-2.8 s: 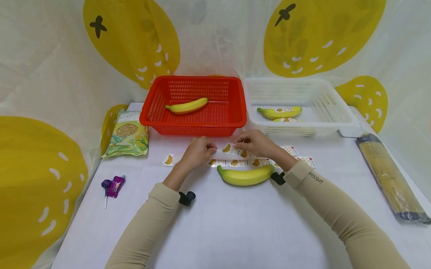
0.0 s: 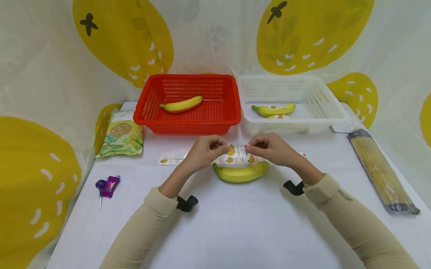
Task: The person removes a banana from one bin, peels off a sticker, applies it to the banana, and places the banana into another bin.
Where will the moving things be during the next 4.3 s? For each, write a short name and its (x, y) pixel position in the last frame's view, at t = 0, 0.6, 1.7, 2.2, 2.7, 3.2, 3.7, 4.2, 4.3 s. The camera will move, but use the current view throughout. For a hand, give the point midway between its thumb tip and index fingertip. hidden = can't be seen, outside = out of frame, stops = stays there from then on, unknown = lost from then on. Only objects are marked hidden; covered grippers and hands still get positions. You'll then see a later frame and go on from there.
white sticker with banana picture: (236, 150) (242, 164) (243, 172) stops
left hand: (233, 150) (238, 165) (238, 171) (244, 173) stops
right hand: (253, 153) (258, 167) (257, 173) (255, 171) (254, 174) (255, 174) (270, 152) unknown

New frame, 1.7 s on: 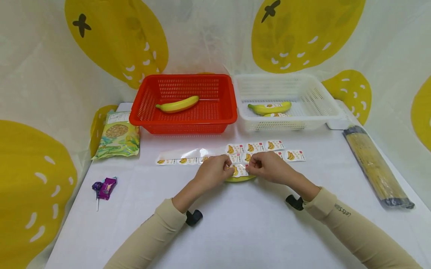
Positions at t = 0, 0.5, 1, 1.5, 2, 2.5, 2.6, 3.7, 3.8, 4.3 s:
yellow banana: (238, 174) (238, 174) (238, 174) (239, 174) (242, 173) (242, 173) (242, 173) (249, 156) (252, 143) (283, 94)
white sticker with banana picture: (240, 170) (240, 171) (239, 172) (239, 172) (242, 172) (242, 172) (242, 172) (246, 155) (249, 142) (281, 92)
left hand: (235, 169) (241, 172) (240, 174) (240, 173) (239, 174) (239, 174) (239, 174) (243, 156) (246, 143) (275, 94)
right hand: (254, 172) (252, 169) (251, 172) (252, 173) (266, 151) unknown

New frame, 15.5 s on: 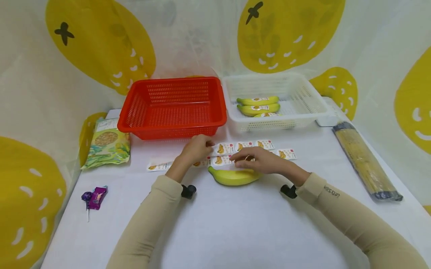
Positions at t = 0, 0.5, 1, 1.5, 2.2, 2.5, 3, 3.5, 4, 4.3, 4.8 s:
white sticker with banana picture: (226, 149) (229, 149) (230, 150) (235, 146) (240, 147) (241, 153) (239, 156) (241, 165) (242, 170) stops
left hand: (218, 148) (221, 147) (221, 149) (216, 151) (231, 142) (240, 149) (236, 156) (235, 166) (236, 171) stops
right hand: (238, 163) (231, 142) (230, 145) (237, 142) (245, 143) (247, 148) (255, 153) (256, 168) (257, 172) stops

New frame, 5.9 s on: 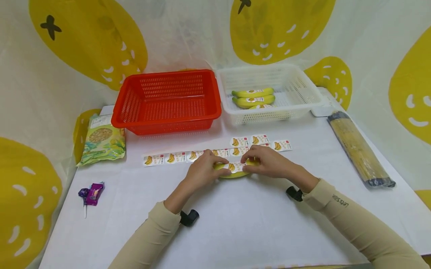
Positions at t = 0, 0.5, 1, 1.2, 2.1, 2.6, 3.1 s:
right hand: (247, 168) (246, 167) (247, 168) (250, 160) (328, 101) (328, 101) unknown

